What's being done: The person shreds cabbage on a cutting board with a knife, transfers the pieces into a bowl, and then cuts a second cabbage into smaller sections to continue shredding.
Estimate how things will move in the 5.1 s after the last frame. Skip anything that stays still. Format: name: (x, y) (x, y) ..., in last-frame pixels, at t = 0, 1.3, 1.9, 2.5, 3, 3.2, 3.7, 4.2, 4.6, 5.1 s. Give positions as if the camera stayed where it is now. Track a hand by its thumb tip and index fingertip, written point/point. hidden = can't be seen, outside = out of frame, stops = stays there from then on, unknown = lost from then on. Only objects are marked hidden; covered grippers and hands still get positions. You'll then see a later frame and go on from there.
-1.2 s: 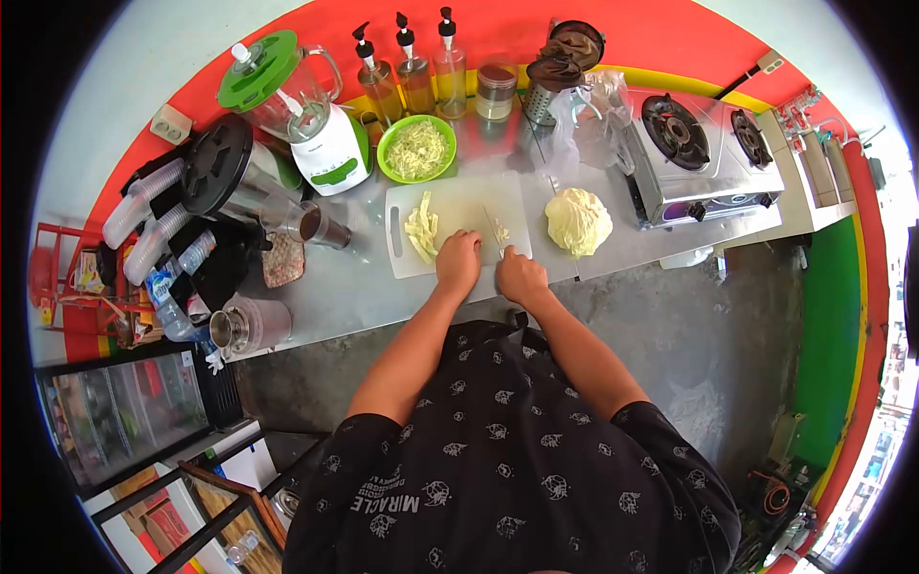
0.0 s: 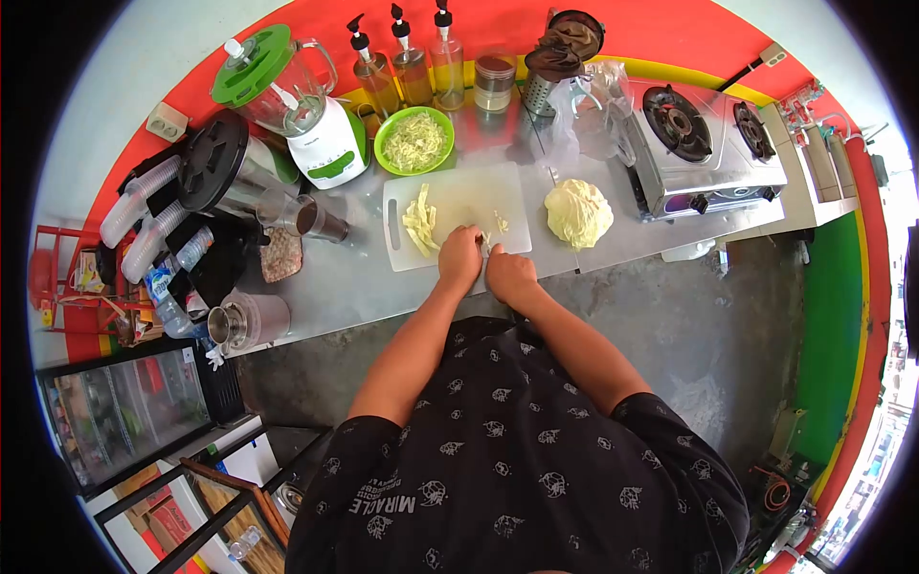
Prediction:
right hand: (496, 262)/(501, 256) (497, 276)/(500, 254) (496, 279)/(501, 254) (492, 272)/(499, 254) (496, 275)/(498, 256) (496, 271)/(499, 255) (493, 276)/(496, 257) (493, 280)/(499, 258) (492, 273)/(494, 256) (486, 273)/(493, 255)

